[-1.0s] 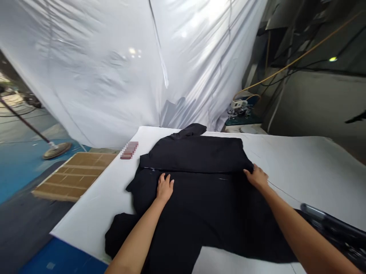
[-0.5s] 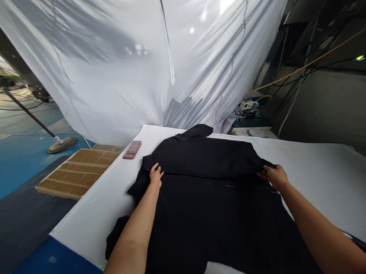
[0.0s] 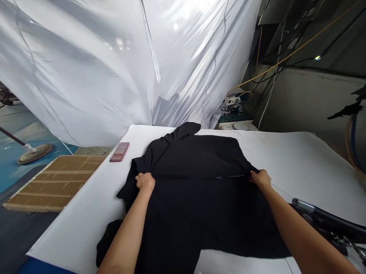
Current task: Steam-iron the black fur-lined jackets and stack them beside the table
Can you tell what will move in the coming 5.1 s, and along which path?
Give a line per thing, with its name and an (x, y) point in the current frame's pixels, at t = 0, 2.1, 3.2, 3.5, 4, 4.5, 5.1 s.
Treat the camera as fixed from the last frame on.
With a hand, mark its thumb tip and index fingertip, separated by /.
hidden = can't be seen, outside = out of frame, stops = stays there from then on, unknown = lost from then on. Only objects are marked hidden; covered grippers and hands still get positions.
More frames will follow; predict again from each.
black steam iron: (326, 228) outside (229, 165) (232, 172) (243, 179) (233, 155) (204, 141)
left hand: (150, 177)/(150, 173) (208, 197)/(203, 179) (161, 179)/(158, 170) (163, 180)/(160, 171) (164, 173)/(163, 168) (165, 174)/(164, 166) (155, 163)/(151, 155)
right hand: (249, 170)/(255, 168) (300, 209)/(308, 210) (215, 161)/(220, 158) (218, 173)/(220, 168) (224, 174)/(227, 169) (223, 146)/(231, 150) (200, 136)/(207, 137)

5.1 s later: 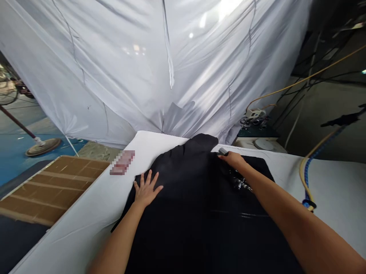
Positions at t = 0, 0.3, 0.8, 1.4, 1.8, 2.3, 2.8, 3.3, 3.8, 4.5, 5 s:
black jacket: (197, 217) (197, 217) (197, 217) (202, 213) (202, 216) (201, 212) (195, 214) (193, 223) (198, 225) (192, 226) (191, 220)
black steam iron: (233, 172) (224, 165) (190, 155) (167, 165) (192, 201) (175, 202) (175, 168) (221, 211) (216, 213) (184, 205) (220, 244)
left hand: (161, 184)/(157, 172) (163, 184)/(158, 171) (147, 184)/(141, 174) (129, 191)/(130, 187) (132, 198)/(131, 196) (138, 190)/(138, 195) (136, 190)/(134, 190) (143, 197)/(150, 194) (169, 188)/(169, 180) (134, 204)/(132, 210) (134, 202)/(134, 207)
right hand: (219, 156)/(226, 157) (206, 154)/(213, 153) (175, 147)/(184, 146) (152, 161)/(162, 156) (176, 190)/(184, 187) (161, 200)/(170, 191) (160, 164)/(169, 159) (205, 202)/(213, 199) (200, 205)/(210, 201) (170, 205)/(178, 198) (207, 247)/(213, 235)

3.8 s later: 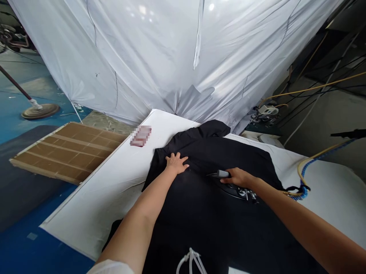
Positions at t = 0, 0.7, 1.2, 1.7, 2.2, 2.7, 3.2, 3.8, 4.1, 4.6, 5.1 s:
black jacket: (214, 194) (211, 194) (211, 189) (211, 189) (212, 194) (224, 207) (225, 214) (212, 197) (211, 204) (229, 212) (271, 241)
black steam iron: (232, 186) (207, 176) (235, 204) (190, 177) (227, 213) (305, 258) (230, 242) (180, 203) (190, 196) (267, 207) (348, 268)
left hand: (190, 164)/(188, 157) (158, 172)/(156, 177) (158, 171)/(157, 175) (152, 167)/(154, 165) (157, 182)/(155, 174) (175, 200)/(164, 192) (143, 229)/(141, 214) (123, 223)/(114, 224) (135, 202)/(130, 198) (185, 190)/(181, 181) (304, 199)/(312, 183)
right hand: (220, 179)/(225, 178) (197, 176)/(200, 172) (226, 207)/(228, 201) (176, 177)/(182, 171) (223, 230)/(221, 215) (296, 243)/(305, 249) (225, 270)/(223, 243) (153, 212)/(166, 198) (169, 203)/(179, 190) (260, 195)/(267, 196) (351, 247)/(363, 242)

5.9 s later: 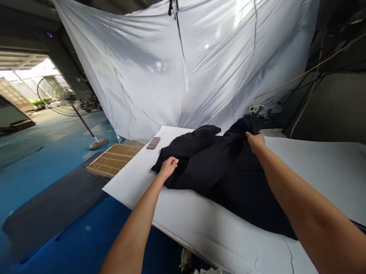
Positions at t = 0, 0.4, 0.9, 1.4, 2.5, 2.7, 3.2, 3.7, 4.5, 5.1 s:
black jacket: (223, 167) (214, 168) (211, 167) (211, 166) (205, 169) (205, 169) (202, 161) (203, 158) (203, 163) (202, 163)
black steam iron: (335, 228) (326, 224) stops
left hand: (178, 161)/(178, 163) (181, 165)/(180, 168) (175, 162)/(175, 165) (172, 176)/(173, 174) (209, 192)/(211, 174) (208, 181)/(210, 169) (192, 142)/(192, 138) (190, 146)/(188, 141) (198, 133)/(200, 131) (202, 148)/(209, 148)

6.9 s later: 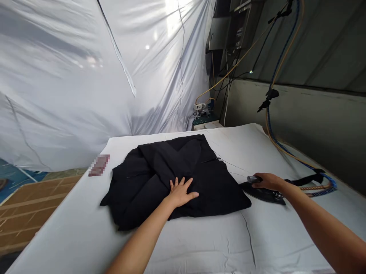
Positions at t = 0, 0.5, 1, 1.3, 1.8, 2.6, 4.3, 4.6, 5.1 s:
black jacket: (172, 181) (177, 182) (175, 182) (170, 181) (171, 181) (168, 182) hidden (158, 178) (161, 178)
black steam iron: (263, 190) (266, 184) (189, 158) (165, 175) (209, 154) (170, 164) (256, 187) stops
left hand: (194, 194)/(190, 179) (164, 171)/(170, 171) (103, 177)/(111, 170) (102, 174)/(109, 169) (148, 165)/(157, 162) (122, 173)/(127, 171) (169, 180)/(172, 166) (171, 161)/(172, 156) (170, 154)/(170, 151)
right hand: (253, 185)/(253, 180) (251, 165)/(262, 174) (176, 154)/(185, 153) (151, 173)/(159, 170) (198, 143)/(208, 146) (156, 161)/(165, 158) unknown

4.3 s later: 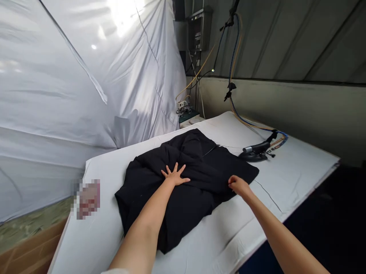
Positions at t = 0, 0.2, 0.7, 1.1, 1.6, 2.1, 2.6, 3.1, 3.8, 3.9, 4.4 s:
black jacket: hidden (180, 182) (178, 181) (185, 178) (190, 182) (299, 240) hidden outside outside outside outside
left hand: (191, 179)/(185, 165) (186, 161)/(183, 156) (177, 155)/(174, 153) (180, 146)/(169, 141) (190, 152)/(191, 148) (273, 172)/(269, 160) unknown

